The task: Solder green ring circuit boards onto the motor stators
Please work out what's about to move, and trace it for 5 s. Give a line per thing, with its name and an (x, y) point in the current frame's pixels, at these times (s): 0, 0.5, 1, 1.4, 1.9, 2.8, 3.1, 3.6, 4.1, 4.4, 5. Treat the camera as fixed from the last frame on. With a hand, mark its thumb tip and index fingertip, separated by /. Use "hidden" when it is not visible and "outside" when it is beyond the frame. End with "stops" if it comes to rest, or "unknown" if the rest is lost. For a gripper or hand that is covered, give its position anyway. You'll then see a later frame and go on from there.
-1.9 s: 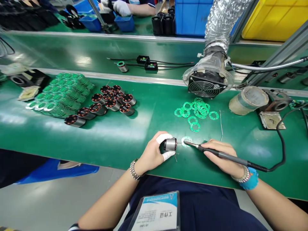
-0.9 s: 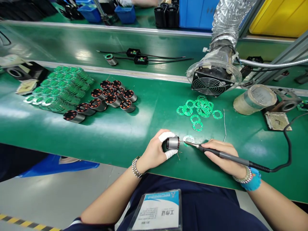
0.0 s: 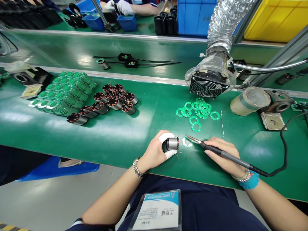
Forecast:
soldering iron: (221, 153) (220, 162) (218, 156) (212, 153) (194, 150) (197, 151) (195, 151) (197, 145) (197, 144) (196, 145) (195, 147)
motor stator with copper windings: (172, 144) (172, 145) (178, 148) (177, 149) (175, 150) (175, 151) (177, 153) (178, 151) (177, 150) (177, 151) (180, 152)
green ring circuit board: (188, 142) (192, 144) (196, 145) (192, 147) (184, 141) (180, 146) (179, 148) (176, 148) (173, 149) (172, 149) (175, 151)
left hand: (175, 150)/(175, 138) (178, 153)/(175, 138) (182, 157)/(179, 141) (179, 160)/(176, 143) (181, 157)/(176, 142) (181, 157)/(174, 142) (180, 167)/(178, 140) (177, 157)/(177, 142) (174, 155)/(175, 142) (173, 154)/(175, 142) (176, 158)/(177, 144)
right hand: (207, 151)/(203, 145) (208, 154)/(202, 150) (196, 148)/(199, 136) (191, 161)/(192, 140) (178, 150)/(180, 134) (181, 158)/(180, 139) (181, 158)/(179, 144) (188, 142)/(184, 137) (185, 146)/(182, 134) (184, 144)/(180, 134) (186, 141)/(180, 135)

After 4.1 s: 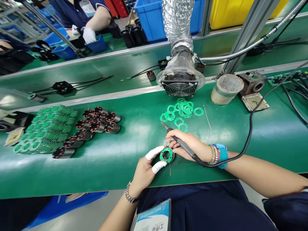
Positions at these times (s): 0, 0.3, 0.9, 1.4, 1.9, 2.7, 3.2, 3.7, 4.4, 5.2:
soldering iron: (183, 145) (183, 146) (181, 150) (186, 158) (184, 160) (173, 159) (184, 164) (198, 170) (198, 169) (181, 159)
green ring circuit board: (167, 155) (166, 155) (169, 157) (169, 157) (166, 158) (164, 161) (165, 159) (167, 157) stops
left hand: (165, 162)/(165, 148) (164, 161)/(164, 148) (168, 165)/(166, 150) (169, 164)/(167, 149) (169, 173)/(162, 150) (163, 156)/(164, 158) (162, 160)/(163, 159) (162, 156)/(161, 157) (162, 156)/(162, 156) (167, 169)/(166, 165)
right hand: (172, 150)/(166, 139) (172, 149)/(166, 140) (170, 146)/(163, 142) (173, 161)/(169, 152) (173, 168)/(165, 154) (164, 155)/(156, 154) (172, 159)/(164, 158) (183, 166)/(173, 164) (182, 166)/(173, 166) (170, 166)/(163, 154)

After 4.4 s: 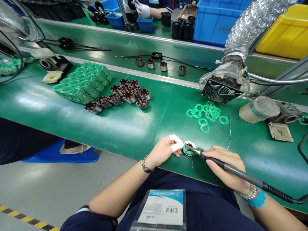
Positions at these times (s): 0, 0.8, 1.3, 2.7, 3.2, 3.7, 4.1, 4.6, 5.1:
soldering iron: (230, 168) (205, 155) (206, 160) (232, 172) (230, 173) (207, 157) (206, 160) (203, 163) (232, 176)
left hand: (185, 145)/(183, 146) (186, 159)/(184, 155) (183, 154)/(181, 146) (186, 152)/(184, 152) (185, 151)/(183, 152) (180, 150)/(180, 148) (188, 155)/(187, 154) (189, 155)/(187, 154) (187, 155)/(185, 155)
right hand: (209, 160)/(203, 157) (192, 157)/(189, 144) (191, 159)/(189, 147) (211, 165)/(205, 158) (211, 167)/(203, 163) (193, 156)/(189, 145) (193, 158)/(194, 146) (192, 154)/(185, 151) (213, 170)/(207, 161)

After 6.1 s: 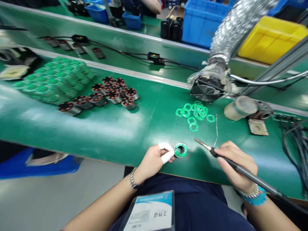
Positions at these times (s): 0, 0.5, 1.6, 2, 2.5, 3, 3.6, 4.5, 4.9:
soldering iron: (236, 167) (247, 147) (195, 158) (195, 158) (195, 159) (195, 158) (195, 159) (197, 156) (195, 156)
left hand: (176, 154)/(174, 154) (176, 154)/(174, 154) (172, 159)/(175, 152) (175, 154)/(173, 160) (171, 156)/(172, 157) (173, 154)/(171, 155) (182, 156)/(176, 154) (173, 149)/(176, 149) (171, 150)/(170, 157)
right hand: (219, 159)/(213, 153) (231, 132)/(231, 127) (182, 158)/(182, 147) stops

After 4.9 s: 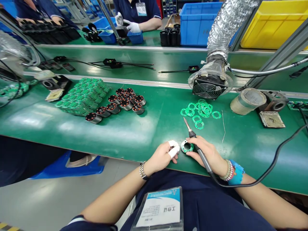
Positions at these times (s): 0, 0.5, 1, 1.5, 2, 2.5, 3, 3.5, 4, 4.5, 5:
left hand: (178, 147)/(177, 154) (177, 150)/(179, 149) (179, 149)/(180, 147) (181, 147)/(179, 149) (185, 144)/(180, 144) (182, 147)/(181, 150) (180, 150)/(181, 149) (182, 148)/(181, 154) (181, 149)/(181, 151) (184, 148)/(181, 148) (186, 148)/(183, 143)

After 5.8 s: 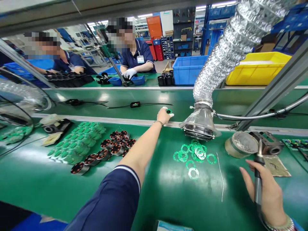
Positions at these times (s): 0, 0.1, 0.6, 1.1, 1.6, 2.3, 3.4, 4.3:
soldering iron: (259, 180) (256, 178) (199, 182) (209, 218) outside outside outside outside
motor stator with copper windings: (168, 113) (170, 113) (156, 121) stops
green ring circuit board: (169, 111) (170, 111) (155, 119) stops
motor stator with copper windings: (128, 153) (128, 153) (128, 153) (133, 156) (161, 209) (170, 229) (170, 221) (170, 220)
green ring circuit board: (193, 173) (193, 173) (189, 165) (196, 200) (186, 221) (184, 219) (188, 218) (188, 218)
left hand: (174, 115)/(168, 110) (174, 114)/(169, 109) (134, 148)/(129, 135) (141, 164)/(134, 158) (165, 230)/(161, 195) outside/(176, 219) outside/(175, 214) outside/(174, 214)
right hand: (240, 170)/(247, 160) (240, 169)/(244, 162) (195, 181)/(189, 177) (203, 208)/(192, 203) (191, 229)/(180, 223) (187, 224)/(182, 213) outside outside

